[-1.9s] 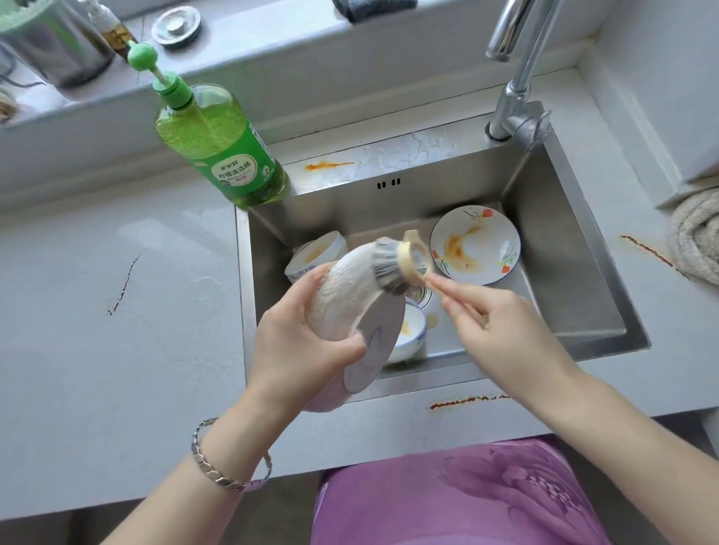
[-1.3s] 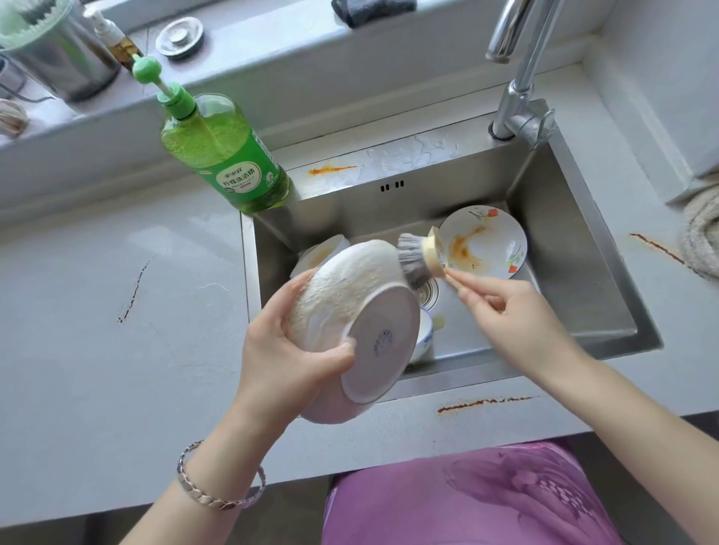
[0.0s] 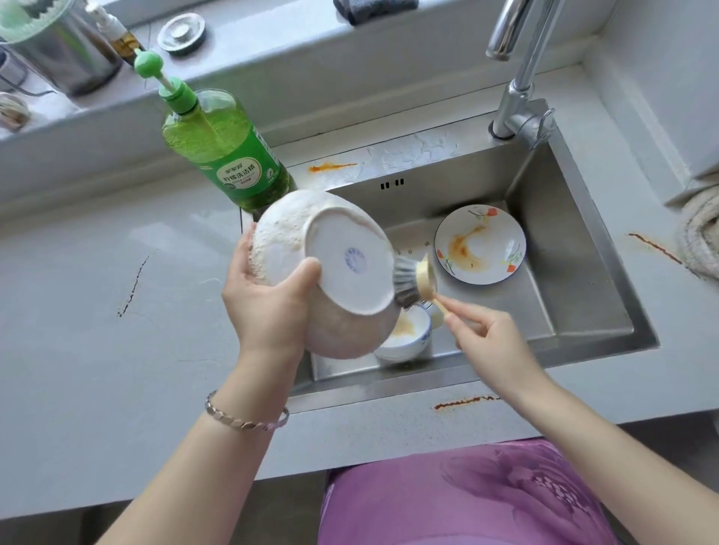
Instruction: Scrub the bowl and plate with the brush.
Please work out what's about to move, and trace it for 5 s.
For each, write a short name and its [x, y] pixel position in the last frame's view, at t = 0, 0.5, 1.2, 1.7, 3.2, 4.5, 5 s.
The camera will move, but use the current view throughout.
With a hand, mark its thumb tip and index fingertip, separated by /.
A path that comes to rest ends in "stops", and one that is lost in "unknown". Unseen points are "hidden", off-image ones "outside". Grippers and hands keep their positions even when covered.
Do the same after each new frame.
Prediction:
white floral plate: [326, 274] [300, 259] [333, 294] [337, 304] [341, 299] [427, 323] [434, 298]
long-handled dish brush: [425, 283] [373, 311] [383, 301] [389, 307] [401, 260] [492, 270] [512, 244]
left hand: [321, 257]/[264, 214] [280, 240]/[224, 224] [328, 277]/[278, 235] [335, 291]/[290, 247] [335, 290]/[297, 238] [407, 347]/[433, 291] [367, 293]/[343, 280]
right hand: [443, 314]/[425, 289] [399, 346]/[372, 324] [415, 333]/[386, 309] [421, 339]/[391, 314] [423, 295]/[402, 268] [450, 259]/[454, 283] [491, 294]/[485, 276]

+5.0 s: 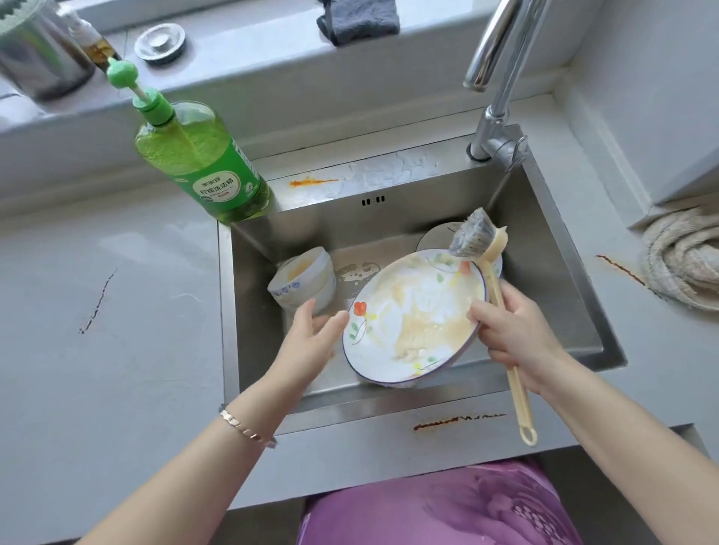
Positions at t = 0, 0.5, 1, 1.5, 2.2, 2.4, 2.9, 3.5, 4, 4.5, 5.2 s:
white floral plate: [413, 316] [392, 288] [370, 284] [371, 285] [357, 283] stops
white floral plate: [447, 240] [447, 240] [447, 240] [447, 240] [447, 240] [465, 254] [470, 253] [454, 245] [363, 291] [358, 297] [385, 312]
long-handled dish brush: [489, 266] [499, 264] [482, 267] [491, 275] [542, 280] [549, 282] [558, 278] [506, 237] [400, 258] [356, 305] [368, 281]
left hand: [347, 313]/[322, 297] [347, 301]/[356, 284] [350, 296]/[347, 286] [352, 299]/[353, 298] [451, 291]/[441, 281] [449, 300]/[431, 299] [460, 296]/[444, 279] [411, 298]/[407, 252] [337, 355]/[331, 275] [340, 360]/[334, 278] [351, 376]/[356, 286]
right hand: [469, 315]/[463, 297] [485, 271]/[480, 272] [477, 276]/[472, 269] [489, 283]/[484, 273] [538, 293]/[536, 274] [546, 297]/[545, 277] [553, 293]/[554, 272] [538, 261]/[507, 236] [435, 277]/[402, 256] [393, 323]/[356, 301] [410, 304]/[374, 278]

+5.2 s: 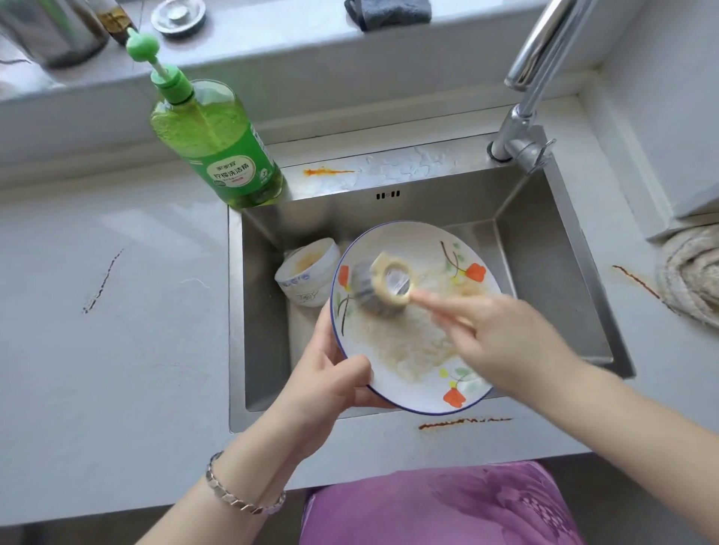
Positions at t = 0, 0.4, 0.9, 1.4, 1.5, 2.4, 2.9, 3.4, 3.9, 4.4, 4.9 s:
white floral plate: [415, 318] [413, 339] [411, 348] [404, 340] [403, 340] [366, 311] [381, 332] [370, 343] [361, 337] [406, 325] [407, 299]
long-handled dish brush: [391, 282] [407, 277] [387, 284] [391, 321] [432, 291] [392, 375] [376, 386] [437, 347] [498, 332] [499, 308] [495, 269]
left hand: [370, 379]/[378, 286] [367, 393]/[377, 294] [356, 398]/[371, 306] [364, 397]/[361, 302] [357, 399]/[355, 301] [326, 384]/[316, 292] [332, 397]/[332, 306] [329, 407]/[326, 311] [330, 387]/[319, 317] [350, 360]/[333, 297] [393, 337]/[434, 316]
right hand: [432, 308]/[398, 280] [442, 305]/[410, 273] [430, 306]/[391, 275] [436, 345]/[396, 321] [470, 309]/[436, 283] [440, 403]/[396, 381] [414, 405]/[378, 396] [475, 358]/[435, 340] [494, 354]/[492, 318] [465, 347]/[465, 326] [462, 303]/[457, 289]

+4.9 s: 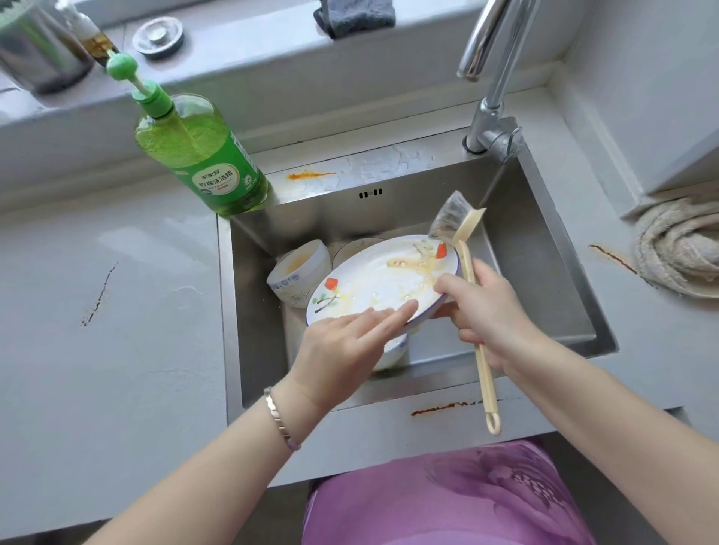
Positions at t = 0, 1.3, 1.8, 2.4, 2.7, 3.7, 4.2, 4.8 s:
white floral plate: [382, 283] [352, 317] [346, 317] [350, 308] [346, 299] [355, 317] [338, 326] [335, 337]
long-handled dish brush: [464, 249] [425, 262] [382, 271] [393, 263] [453, 286] [400, 248] [404, 258] [392, 268]
left hand: [373, 321]/[408, 297] [355, 340]/[336, 278] [351, 333]/[322, 276] [348, 322]/[314, 271] [349, 317]/[301, 272] [353, 329]/[331, 266] [340, 341]/[321, 271] [336, 349]/[317, 272]
right hand: [436, 284]/[430, 271] [446, 294]/[423, 267] [412, 315]/[389, 296] [417, 312]/[398, 287] [428, 309]/[443, 273] [435, 289]/[402, 253] [433, 287]/[398, 261] [431, 296]/[395, 272]

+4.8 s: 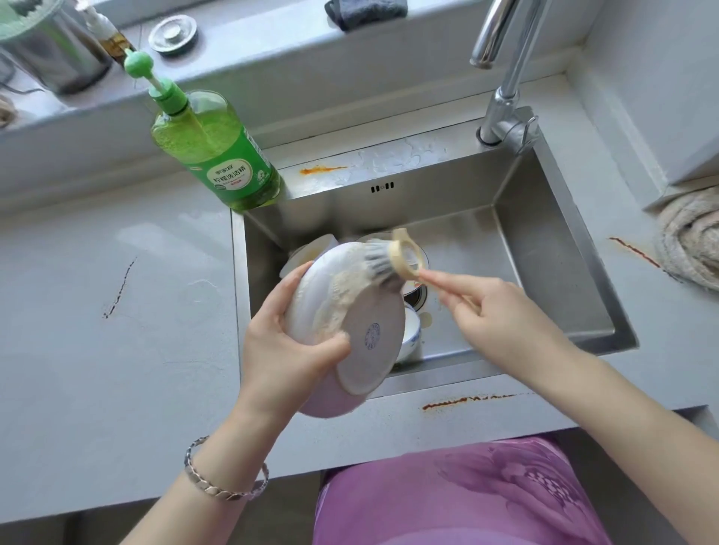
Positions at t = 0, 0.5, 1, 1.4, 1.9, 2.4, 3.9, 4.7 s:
white floral plate: [346, 328] [349, 312] [334, 288] [343, 306] [327, 297] [313, 282] [351, 298] [366, 318]
long-handled dish brush: [403, 260] [414, 249] [396, 283] [403, 260] [404, 291] [372, 293] [429, 245] [430, 255]
left hand: [347, 339]/[328, 264] [342, 320]/[315, 253] [329, 287]/[288, 233] [334, 300]/[298, 245] [319, 293]/[280, 241] [301, 265]/[245, 248] [343, 316]/[314, 247] [365, 332]/[361, 260]
right hand: [442, 288]/[406, 264] [451, 279]/[421, 255] [434, 318]/[402, 287] [441, 307]/[408, 269] [445, 326]/[410, 297] [406, 347]/[375, 310] [457, 285]/[435, 258] [453, 281]/[427, 261]

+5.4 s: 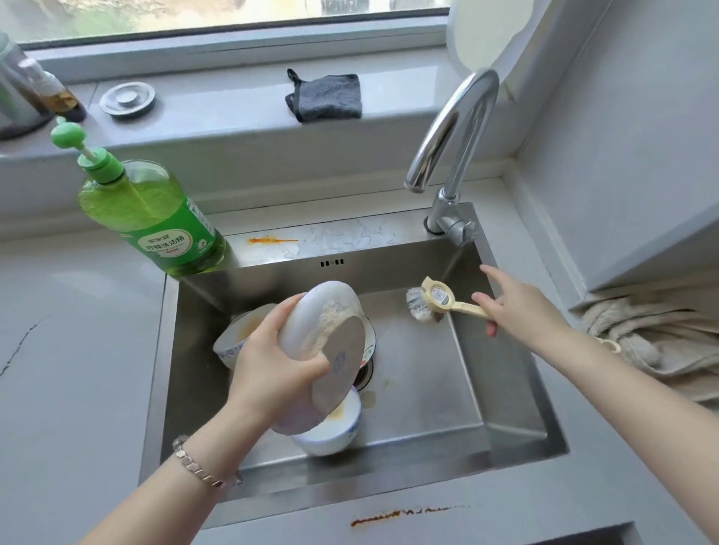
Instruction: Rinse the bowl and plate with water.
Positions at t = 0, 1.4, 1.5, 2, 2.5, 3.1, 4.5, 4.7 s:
white floral plate: [322, 355] [329, 316] [320, 326] [276, 369] [274, 368] [289, 351] [280, 353] [278, 354]
long-handled dish brush: [449, 302] [450, 250] [434, 271] [396, 283] [406, 274] [412, 263] stops
left hand: [324, 360]/[314, 294] [334, 321]/[316, 261] [325, 333]/[308, 272] [281, 372]/[259, 308] [285, 370]/[258, 309] [298, 353]/[272, 294] [288, 357]/[266, 297] [287, 357]/[264, 296]
right hand: [472, 292]/[475, 263] [463, 263]/[462, 240] [443, 293]/[438, 275] [389, 298]/[395, 263] [390, 275]/[395, 265] [375, 246]/[389, 248] [366, 238]/[387, 236] [370, 259]/[385, 232]

